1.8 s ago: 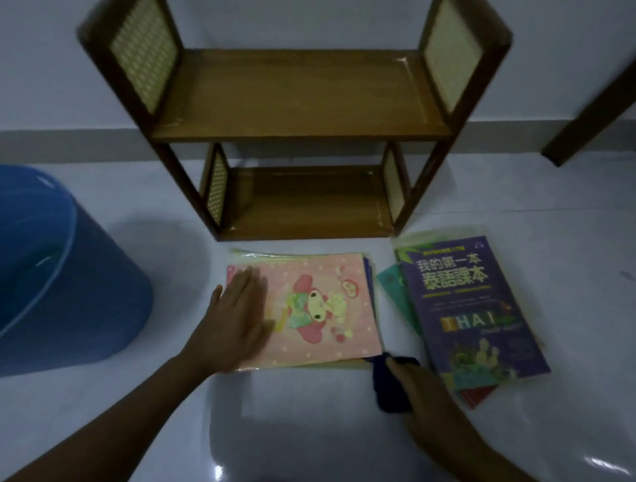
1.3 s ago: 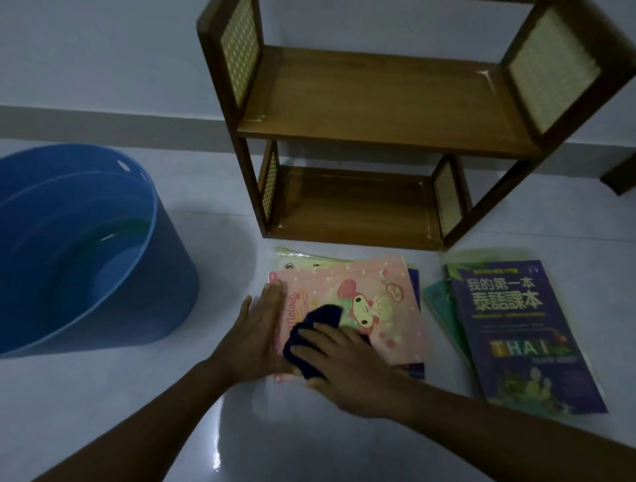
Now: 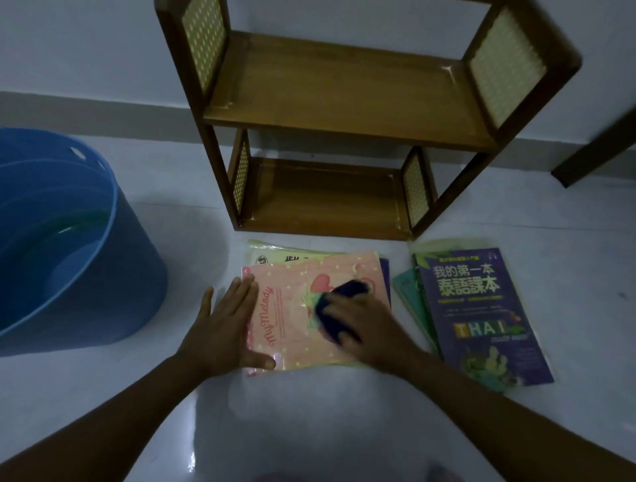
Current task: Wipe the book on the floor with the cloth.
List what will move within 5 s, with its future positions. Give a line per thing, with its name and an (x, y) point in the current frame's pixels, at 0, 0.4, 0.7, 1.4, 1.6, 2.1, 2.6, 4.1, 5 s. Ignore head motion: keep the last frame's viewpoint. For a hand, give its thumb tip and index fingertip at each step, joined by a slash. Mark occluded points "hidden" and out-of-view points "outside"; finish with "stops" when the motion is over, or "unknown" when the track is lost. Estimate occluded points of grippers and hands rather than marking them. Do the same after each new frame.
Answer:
dark blue cloth: (340, 308) (408, 310) (458, 298) (311, 344) (354, 261) (360, 300) (370, 328) (445, 335) (421, 307)
pink My Melody notebook: (316, 312) (322, 311) (353, 271) (328, 307) (324, 312) (324, 312) (328, 316) (513, 267) (478, 318)
left hand: (278, 359)/(255, 279) (321, 373)/(333, 308) (322, 291)/(350, 273) (289, 328)/(287, 280) (287, 330)/(284, 285) (283, 332)/(282, 287) (280, 363)/(304, 328) (470, 240)/(482, 245) (353, 297)/(334, 240)
right hand: (343, 337)/(327, 309) (406, 296)/(411, 274) (460, 280)/(469, 263) (304, 390)/(282, 361) (346, 273)/(344, 247) (343, 328)/(332, 302) (364, 331)/(356, 300) (560, 276)/(582, 247) (384, 340)/(386, 297)

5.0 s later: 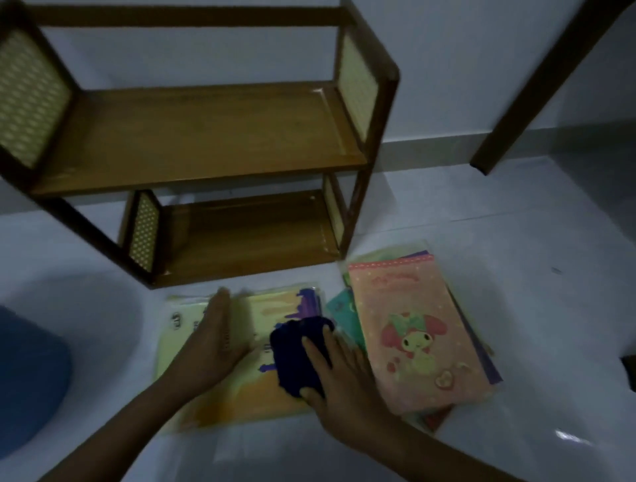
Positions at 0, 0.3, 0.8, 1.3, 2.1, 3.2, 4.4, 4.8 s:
dark blue cloth: (297, 356) (275, 350) (210, 298) (240, 313) (332, 348) (183, 445) (312, 347) (310, 379)
yellow Thai textbook: (248, 353) (183, 372) (139, 374) (154, 373) (204, 357) (187, 362) (202, 375) (210, 373)
left hand: (264, 343)/(238, 284) (195, 410)/(164, 323) (191, 418)/(160, 321) (186, 431)/(166, 326) (229, 407)/(224, 370) (172, 396)/(186, 347) (177, 447)/(183, 358) (176, 454)/(197, 399)
right hand: (301, 385)/(305, 333) (296, 367)/(295, 320) (230, 309)/(237, 281) (262, 352)/(251, 320) (340, 334)/(337, 316) (194, 477)/(179, 466) (317, 368)/(315, 343) (298, 370)/(300, 315)

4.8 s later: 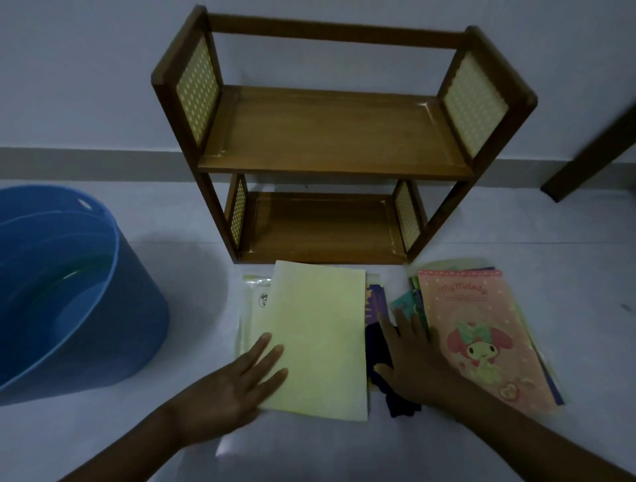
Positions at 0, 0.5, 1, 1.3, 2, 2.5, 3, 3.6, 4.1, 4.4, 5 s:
dark blue cloth: (384, 366) (400, 383) (400, 383) (400, 383) (400, 383) (381, 332) (309, 286) (318, 337) (390, 360) (404, 362) (400, 389)
yellow Thai textbook: (314, 340) (341, 279) (325, 301) (404, 293) (487, 338) stops
yellow Thai textbook in plastic sleeve: (256, 300) (256, 300) (256, 300) (256, 300) (256, 300) (324, 335) (310, 336) (313, 334) (313, 332) (315, 333) (333, 315)
left hand: (268, 406)/(287, 363) (272, 278)/(251, 210) (273, 312)/(270, 303) (369, 297)/(348, 276) (459, 328)/(431, 315) (277, 382)/(253, 302) (268, 384)/(244, 299) (270, 386)/(247, 299) (316, 409)/(311, 347) (302, 378)/(302, 352) (287, 307)/(298, 304)
right hand: (373, 356)/(378, 307) (374, 294)/(376, 283) (359, 319)/(357, 309) (458, 289)/(458, 271) (516, 332)/(531, 305) (389, 354)/(383, 309) (310, 305)/(300, 276) (324, 375)/(307, 356) (392, 362)/(396, 332) (407, 354)/(409, 333) (364, 322)/(373, 291)

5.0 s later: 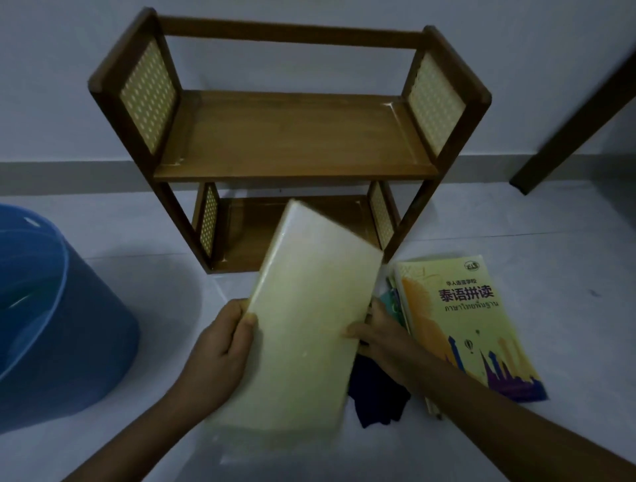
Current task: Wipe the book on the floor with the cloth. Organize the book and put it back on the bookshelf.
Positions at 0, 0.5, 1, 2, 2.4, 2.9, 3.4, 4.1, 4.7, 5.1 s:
dark blue cloth: (378, 393) (353, 360) (361, 320) (295, 286) (346, 342) (387, 375) stops
yellow Thai textbook in plastic sleeve: (303, 323) (290, 364) (295, 360) (291, 367) (289, 367) (285, 366) (289, 349) (275, 289) (276, 328) (276, 357)
left hand: (251, 320)/(265, 315) (247, 373)/(228, 363) (247, 396)/(237, 314) (248, 394)/(230, 307) (245, 398)/(232, 310) (248, 395)/(231, 308) (233, 399)/(237, 334) (225, 299)/(221, 293) (245, 319)/(227, 313) (241, 341)/(219, 339)
right hand: (338, 327)/(348, 294) (354, 362)/(349, 313) (370, 330)/(365, 284) (294, 305)/(284, 287) (350, 367)/(339, 345) (333, 396)/(349, 379) (331, 359)/(325, 344) (350, 328)/(323, 285) (327, 313)/(322, 311) (327, 335)/(323, 336)

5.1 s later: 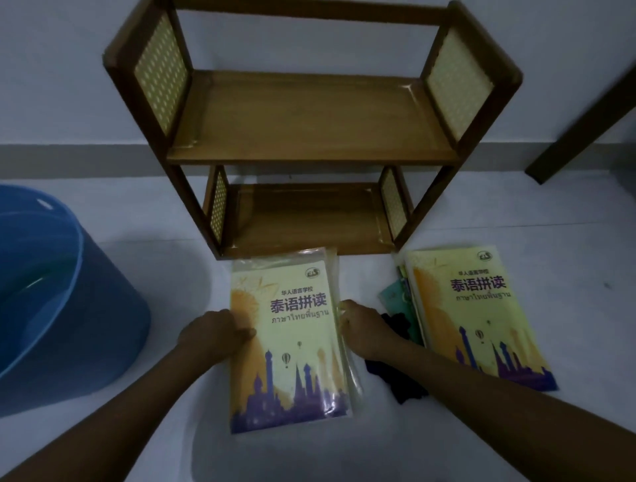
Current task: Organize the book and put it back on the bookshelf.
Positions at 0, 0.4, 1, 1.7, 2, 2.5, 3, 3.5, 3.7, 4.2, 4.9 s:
pink My Melody notebook: hidden hidden hidden (518, 353) (518, 353) (518, 353) (518, 353) (518, 353) (484, 323) (539, 318) (301, 349)
yellow Thai textbook: (475, 316) (481, 321) (491, 325) (528, 324) (550, 290) (310, 318) (292, 345) (285, 333) stops
yellow Thai textbook in plastic sleeve: (288, 343) (296, 256) stops
left hand: (254, 325)/(232, 324) (416, 309)/(401, 290) (453, 308)/(443, 294) (500, 306)/(519, 273) (474, 290)/(492, 246) (258, 335)/(250, 300) (247, 335)/(243, 330) (329, 312)/(318, 272) (420, 321)/(413, 323) (472, 304)/(468, 285) (250, 328)/(246, 334)
right hand: (340, 321)/(336, 323) (495, 301)/(503, 284) (506, 313)/(509, 307) (536, 323)/(546, 309) (537, 310)/(546, 279) (355, 320)/(352, 305) (322, 328)/(326, 305) (421, 293)/(429, 275) (479, 310)/(494, 298) (513, 303)/(520, 293) (322, 324)/(331, 304)

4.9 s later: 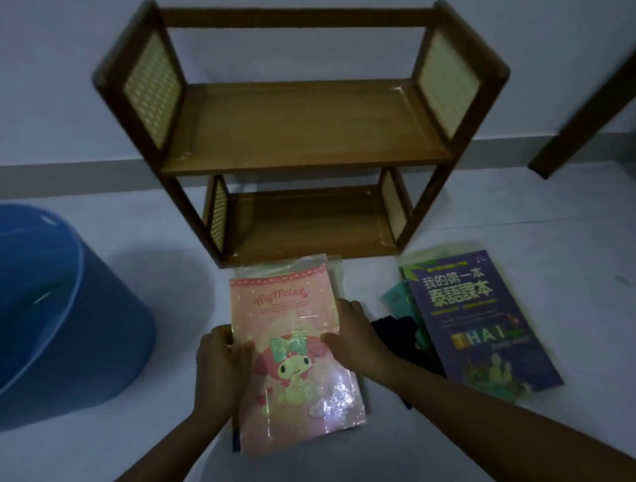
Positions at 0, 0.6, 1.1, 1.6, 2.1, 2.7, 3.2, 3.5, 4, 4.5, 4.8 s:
pink My Melody notebook: (294, 356) (271, 360) (257, 337) (249, 345) (260, 325) (267, 346) (267, 230) outside outside outside outside
yellow Thai textbook: (237, 437) (295, 448) (294, 283) (293, 291) (288, 265) (282, 332) (300, 188) (315, 196) (300, 131) (303, 115) (303, 111)
yellow Thai textbook in plastic sleeve: (290, 262) (293, 257) (304, 253) (300, 261) (296, 235) (277, 310) (294, 187) (279, 48) (311, 185) (313, 173) (311, 172)
left hand: (249, 336)/(246, 343) (274, 325)/(272, 311) (267, 322)/(250, 280) (270, 305)/(207, 197) (277, 296)/(248, 268) (229, 353)/(228, 331) (234, 284)/(212, 264) (232, 130)/(217, 127) (233, 87)/(223, 95) (223, 140)/(212, 111) (225, 118)/(211, 112)
right hand: (322, 329)/(331, 309) (320, 335)/(329, 307) (329, 322)/(330, 292) (328, 331)/(335, 318) (348, 350)/(365, 301) (346, 338)/(348, 322) (383, 277)/(393, 237) (405, 150)/(409, 133) (385, 102)/(390, 102) (383, 147)/(404, 96) (395, 121)/(404, 94)

